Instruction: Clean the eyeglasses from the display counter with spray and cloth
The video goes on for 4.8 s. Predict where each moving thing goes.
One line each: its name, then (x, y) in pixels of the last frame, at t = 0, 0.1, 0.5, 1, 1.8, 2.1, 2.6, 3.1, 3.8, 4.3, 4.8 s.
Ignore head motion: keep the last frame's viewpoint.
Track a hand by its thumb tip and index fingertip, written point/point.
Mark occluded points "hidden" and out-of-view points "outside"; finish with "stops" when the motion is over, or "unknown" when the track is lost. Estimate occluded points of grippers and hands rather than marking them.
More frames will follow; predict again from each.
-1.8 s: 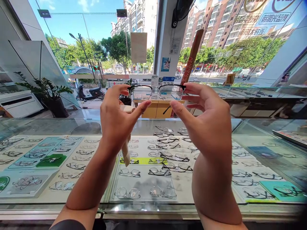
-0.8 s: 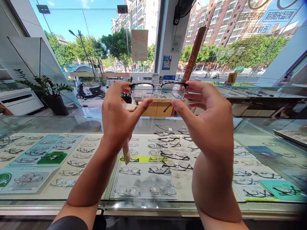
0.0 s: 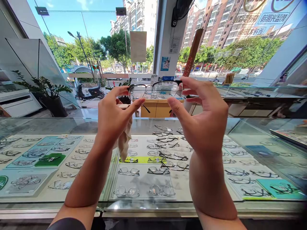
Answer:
black half-rim eyeglasses: (153, 89) (152, 89) (150, 90) (148, 85) (152, 87) (153, 88) (154, 89) (153, 88) (152, 88) (152, 89) (157, 106)
beige cleaning cloth: (125, 137) (124, 137) (125, 132) (128, 127) (131, 124) (133, 128) (133, 129) (132, 129) (132, 129) (131, 126) (126, 133)
left hand: (146, 100)/(132, 89) (146, 99)/(130, 88) (147, 99)/(126, 82) (144, 93)/(124, 72) (145, 100)/(118, 75) (149, 103)/(126, 75) (150, 104)/(128, 76) (147, 104)/(125, 74) (146, 99)/(128, 76) (145, 102)/(120, 76) (156, 117)/(144, 82)
right hand: (171, 98)/(175, 78) (170, 98)/(174, 80) (165, 100)/(169, 86) (184, 89)/(177, 81) (189, 86)/(187, 84) (190, 85)/(187, 86) (191, 82)/(185, 82) (184, 84)/(180, 84) (183, 84)/(177, 84) (182, 86)/(175, 87) (160, 106)/(159, 108)

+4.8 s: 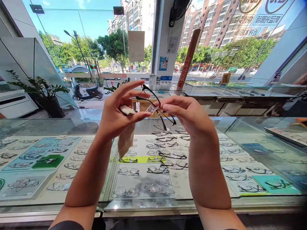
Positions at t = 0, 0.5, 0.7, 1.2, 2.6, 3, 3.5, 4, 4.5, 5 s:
black half-rim eyeglasses: (157, 106) (165, 100) (176, 105) (210, 160) (200, 156) (200, 163) stops
beige cleaning cloth: (126, 133) (123, 143) (117, 159) (125, 161) stops
left hand: (156, 117)/(143, 82) (155, 115)/(137, 72) (141, 110)/(132, 84) (135, 141)/(138, 134) (137, 142)/(138, 138) (136, 141)/(138, 137) (136, 142)/(138, 139) (136, 141)/(137, 139) (136, 141)/(137, 139) (134, 139)/(137, 137)
right hand: (160, 106)/(159, 108) (167, 101)/(165, 104) (170, 105)/(170, 109) (200, 140)/(199, 140) (206, 152)/(203, 154) (189, 158)/(189, 157) (174, 155)/(172, 157) (199, 133)/(198, 139) (194, 130)/(193, 137) (195, 130)/(195, 137)

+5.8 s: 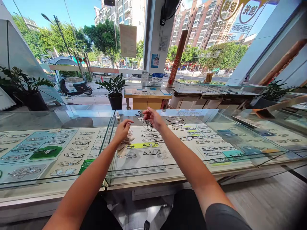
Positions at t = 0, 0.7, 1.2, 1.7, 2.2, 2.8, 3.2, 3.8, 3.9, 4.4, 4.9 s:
black round-frame eyeglasses: (145, 119) (136, 125) (135, 123) (135, 123) (136, 124) (135, 124) (135, 124) (136, 125) (136, 127) (136, 125) (137, 122)
left hand: (131, 124)/(133, 123) (138, 125)/(135, 129) (135, 123)/(131, 126) (135, 122)/(131, 127) (137, 123)/(131, 128) (136, 124)/(132, 127) (136, 124)/(132, 127) (126, 120)/(126, 122) (123, 119)/(123, 120) (119, 118)/(121, 119) (119, 118)/(120, 119)
right hand: (146, 104)/(144, 112) (147, 110)/(144, 118) (140, 119)/(143, 120) (139, 122)/(141, 123) (138, 124)/(140, 125) (137, 123)/(139, 125) (135, 125)/(139, 127) (137, 126)/(139, 127) (137, 127)/(139, 128) (138, 125)/(140, 127) (137, 122)/(140, 123)

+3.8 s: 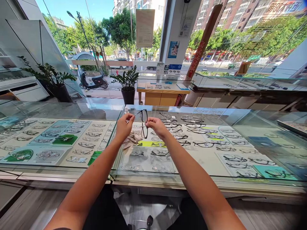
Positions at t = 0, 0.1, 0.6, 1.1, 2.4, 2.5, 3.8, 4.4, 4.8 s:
black round-frame eyeglasses: (144, 123) (144, 125) (145, 123) (146, 120) (147, 117) (146, 117) (160, 108) (159, 109) (155, 111)
left hand: (134, 117)/(134, 119) (130, 116)/(132, 117) (127, 114)/(129, 115) (127, 114)/(128, 115) (139, 119)/(138, 118) (141, 120)/(140, 118) (133, 123)/(133, 118) (133, 124)/(131, 117) (127, 119)/(123, 113)
right hand: (145, 124)/(148, 126) (145, 125)/(148, 127) (147, 124)/(148, 125) (146, 120)/(149, 122) (148, 117)/(150, 118) (148, 118)/(149, 119) (164, 109)/(164, 110) (162, 111)/(163, 112) (158, 113)/(160, 114)

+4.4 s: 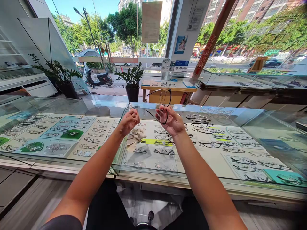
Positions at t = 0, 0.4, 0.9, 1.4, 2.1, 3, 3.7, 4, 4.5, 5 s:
black round-frame eyeglasses: (164, 106) (160, 108) (157, 109) (156, 109) (156, 110) (160, 109) (149, 118) (149, 117) (156, 113) (157, 112)
small clear spray bottle: (131, 111) (131, 111) (131, 111) (131, 111) (131, 111) (136, 113) (140, 115) (140, 115) (143, 121) (132, 111)
left hand: (137, 121)/(135, 114) (131, 116)/(127, 110) (125, 110)/(120, 108) (126, 113)/(120, 108) (126, 115)/(122, 109) (134, 100)/(136, 114) (143, 106)/(140, 118) (143, 107)/(140, 119) (151, 118)/(143, 125) (136, 114)/(134, 111)
right hand: (167, 108)/(168, 110) (163, 110)/(165, 112) (160, 111)/(163, 113) (159, 111)/(162, 113) (158, 111)/(161, 113) (160, 110)/(162, 113) (146, 118)/(150, 120) (147, 117)/(151, 119) (153, 112)/(156, 115) (155, 111)/(158, 113)

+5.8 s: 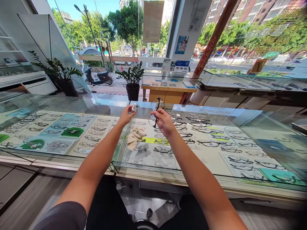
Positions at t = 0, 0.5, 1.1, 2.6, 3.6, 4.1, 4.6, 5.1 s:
black round-frame eyeglasses: (156, 112) (156, 112) (158, 110) (156, 112) (151, 115) (150, 114) (151, 117) (150, 117)
beige cleaning cloth: (136, 137) (136, 137) (136, 137) (145, 115) (147, 112) (150, 112) (148, 116) (147, 117)
left hand: (136, 114)/(135, 109) (135, 115)/(135, 110) (135, 108)/(133, 100) (142, 103)/(137, 106) (148, 108)/(143, 108) (148, 108)/(148, 109) (151, 112)/(147, 110) (152, 112)/(144, 110)
right hand: (154, 111)/(157, 114) (153, 111)/(156, 114) (156, 109)/(158, 112) (154, 112)/(156, 115) (148, 115)/(150, 118) (148, 115)/(147, 115) (149, 114)/(152, 118) (152, 111)/(151, 118)

